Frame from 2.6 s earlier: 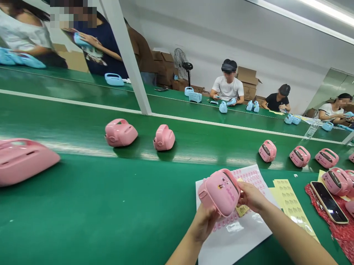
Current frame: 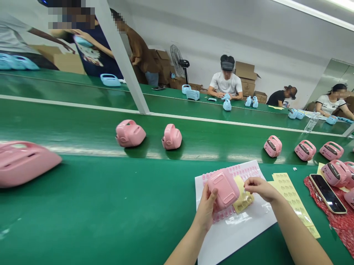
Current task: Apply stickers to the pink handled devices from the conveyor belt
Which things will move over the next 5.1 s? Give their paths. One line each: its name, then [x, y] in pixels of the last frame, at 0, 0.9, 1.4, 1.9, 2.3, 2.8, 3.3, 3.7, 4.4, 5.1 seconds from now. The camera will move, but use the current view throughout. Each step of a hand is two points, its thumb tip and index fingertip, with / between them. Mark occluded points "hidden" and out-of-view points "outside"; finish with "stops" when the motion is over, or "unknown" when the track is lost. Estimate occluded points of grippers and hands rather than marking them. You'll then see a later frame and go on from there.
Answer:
pink handled device: [223, 188] [225, 190] [222, 189] [212, 189] [202, 186] [202, 187] [203, 188] [203, 188] [228, 192] [232, 196]
left hand: [216, 185]/[216, 176] [220, 187]/[218, 176] [216, 183]/[216, 176] [203, 181]/[207, 174] [184, 185]/[201, 174] [183, 188]/[202, 177] [187, 188]/[206, 175] [190, 189]/[207, 175] [234, 208]/[220, 178] [235, 214]/[228, 183]
right hand: [242, 190]/[246, 190] [228, 185]/[231, 184] [241, 179]/[243, 181] [247, 185]/[245, 181] [239, 168]/[235, 168] [210, 184]/[214, 187] [213, 183]/[215, 188] [224, 171]/[226, 165] [235, 170]/[236, 171] [233, 190]/[234, 190]

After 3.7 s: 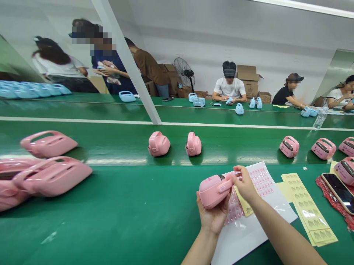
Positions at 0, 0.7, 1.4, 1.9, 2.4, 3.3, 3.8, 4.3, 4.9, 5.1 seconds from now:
pink handled device: [215, 191] [238, 193] [243, 197] [242, 197] [242, 196] [240, 196] [242, 200] [240, 200] [268, 151] [270, 146]
small yellow sticker sheet: [246, 202] [246, 202] [246, 202] [246, 202] [246, 202] [246, 202] [246, 202] [246, 202] [245, 189] [245, 189]
left hand: [202, 191]/[217, 177] [245, 209]/[230, 181] [247, 215]/[237, 185] [244, 214]/[235, 185] [247, 211]/[235, 183] [247, 212]/[235, 184] [247, 212]/[237, 185] [241, 219]/[229, 181] [243, 209]/[246, 200] [245, 210]/[248, 200]
right hand: [233, 174]/[234, 167] [244, 172]/[245, 173] [243, 192]/[244, 192] [243, 190]/[245, 191] [242, 194]/[240, 184] [246, 194]/[242, 188] [241, 196]/[243, 178] [246, 178]/[246, 181] unknown

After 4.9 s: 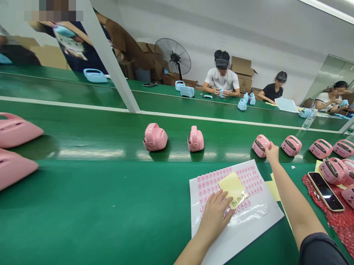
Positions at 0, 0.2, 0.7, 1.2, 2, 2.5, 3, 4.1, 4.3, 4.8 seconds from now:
pink handled device: [261, 150] [263, 146] [271, 152] stops
pink handled device: [195, 139] [195, 139] [195, 139] [195, 139] [195, 139] [197, 153] [204, 202] [218, 198] stops
small yellow sticker sheet: [233, 190] [233, 190] [234, 190] [234, 190] [231, 195] [229, 195] [234, 199] stops
left hand: [230, 210]/[234, 200] [231, 210]/[236, 200] [235, 211]/[239, 199] [235, 212]/[237, 199] [238, 216]/[241, 201] [239, 209]/[240, 195] unknown

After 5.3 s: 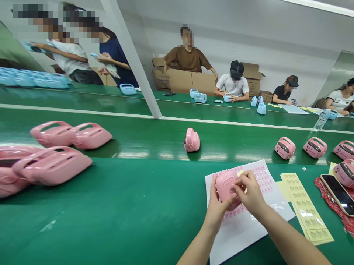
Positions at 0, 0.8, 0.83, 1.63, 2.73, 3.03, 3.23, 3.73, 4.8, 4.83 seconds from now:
pink handled device: [229, 189] [207, 183] [207, 183] [209, 184] [213, 185] [215, 185] [218, 185] [234, 188] stops
left hand: [232, 189]/[218, 173] [188, 183]/[200, 171] [189, 183]/[200, 171] [192, 184]/[210, 172] [199, 185]/[212, 173] [201, 184]/[215, 172] [206, 183]/[213, 171] [238, 204]/[230, 176] stops
right hand: [234, 186]/[234, 188] [248, 177]/[245, 169] [247, 172]/[244, 165] [235, 168]/[234, 170] [234, 166]/[236, 156] [240, 169]/[237, 168] [238, 171]/[235, 167] [241, 171]/[242, 172] [240, 185]/[236, 188] [240, 184]/[236, 188]

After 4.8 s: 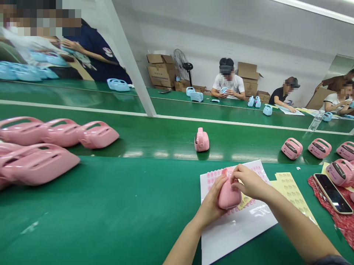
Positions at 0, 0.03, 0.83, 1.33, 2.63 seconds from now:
pink handled device: [229, 191] [229, 191] [230, 193] [230, 190] [259, 144]
small yellow sticker sheet: [244, 198] [244, 198] [244, 198] [244, 198] [235, 184]
left hand: [230, 204]/[227, 178] [230, 203]/[227, 177] [231, 208]/[227, 181] [231, 209]/[215, 174] [238, 210]/[240, 195]
right hand: [235, 184]/[231, 188] [235, 184]/[230, 188] [227, 197]/[228, 165] [236, 172]/[242, 176] [247, 189]/[244, 190]

